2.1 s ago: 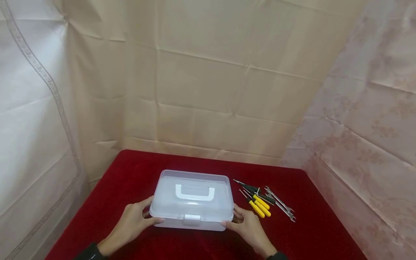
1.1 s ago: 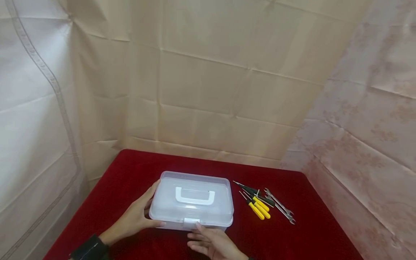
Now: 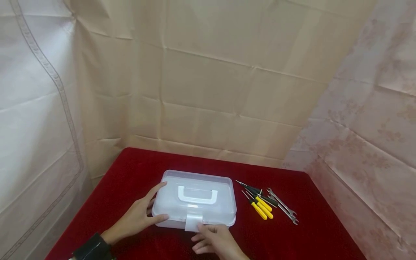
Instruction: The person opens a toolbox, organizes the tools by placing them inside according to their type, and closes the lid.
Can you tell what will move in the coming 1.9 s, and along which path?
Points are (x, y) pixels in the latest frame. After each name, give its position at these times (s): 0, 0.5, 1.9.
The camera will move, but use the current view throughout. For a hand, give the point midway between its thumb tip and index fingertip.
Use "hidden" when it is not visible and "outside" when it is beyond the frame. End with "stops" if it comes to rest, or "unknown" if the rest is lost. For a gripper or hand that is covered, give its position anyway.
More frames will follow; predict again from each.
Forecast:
right hand: (196, 229) (194, 238) (228, 209)

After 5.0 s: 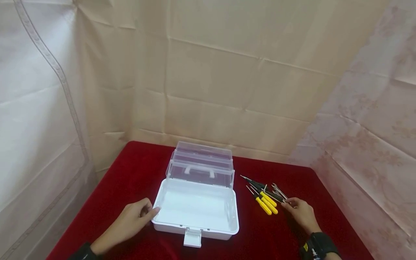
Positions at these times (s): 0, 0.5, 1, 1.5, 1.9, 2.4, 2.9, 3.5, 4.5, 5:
yellow-handled screwdriver: (265, 196) (265, 196) (265, 196) (265, 196) (266, 196) (269, 197) (272, 194) (270, 192) (260, 188) (255, 190)
right hand: (284, 202) (283, 202) (278, 198) (269, 203) (273, 203) (278, 204) (279, 202) (277, 199) (266, 195) (261, 196)

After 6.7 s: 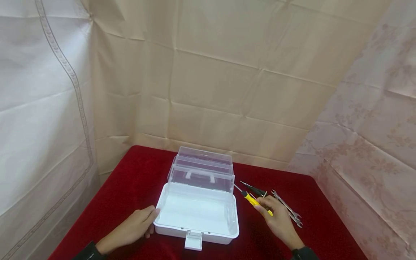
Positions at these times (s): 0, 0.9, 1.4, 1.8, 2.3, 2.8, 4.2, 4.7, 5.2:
yellow-handled screwdriver: (250, 198) (244, 202) (241, 203) (239, 204) (236, 206) (233, 207) (221, 219) (216, 225) (220, 231)
right hand: (256, 205) (251, 208) (248, 210) (246, 211) (243, 211) (239, 214) (230, 223) (226, 227) (228, 229)

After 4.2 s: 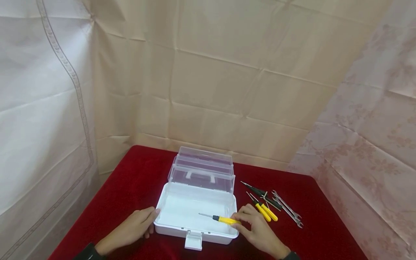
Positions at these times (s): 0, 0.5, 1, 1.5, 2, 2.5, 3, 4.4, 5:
yellow-handled screwdriver: (221, 219) (216, 224) (220, 231) (210, 218) stops
yellow-handled screwdriver: (265, 207) (265, 207) (265, 207) (265, 207) (264, 207) (265, 208) (269, 204) (268, 198) (265, 198)
right hand: (230, 223) (226, 227) (228, 229) (259, 209) (271, 217) (273, 218) (275, 214) (276, 208) (272, 207)

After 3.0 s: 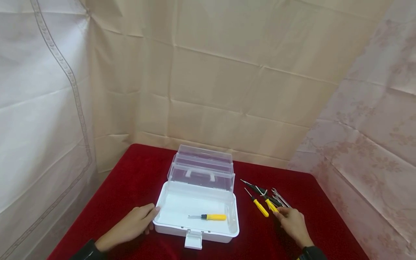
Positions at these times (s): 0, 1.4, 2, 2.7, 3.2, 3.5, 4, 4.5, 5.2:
yellow-handled screwdriver: (269, 203) (268, 197) (266, 197) (266, 194) (264, 195) (262, 194) (260, 194) (254, 196) (246, 200)
right hand: (275, 212) (276, 206) (272, 205) (272, 204) (270, 204) (268, 203) (265, 203) (261, 204) (254, 208)

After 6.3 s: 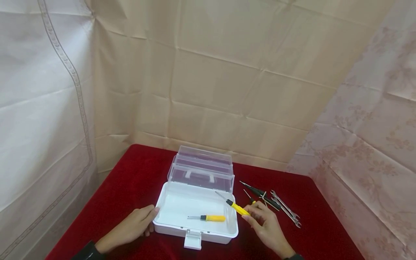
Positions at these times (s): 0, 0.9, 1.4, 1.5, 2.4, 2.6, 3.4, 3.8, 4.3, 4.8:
yellow-handled screwdriver: (235, 206) (226, 211) (218, 218) (216, 220) (213, 229) stops
yellow-handled screwdriver: (255, 204) (255, 204) (255, 204) (255, 204) (255, 204) (255, 204) (257, 204) (260, 203) (261, 200) (264, 199)
right hand: (243, 213) (235, 218) (230, 223) (228, 224) (244, 210) (256, 207) (261, 212) (265, 211) (265, 207) (267, 206)

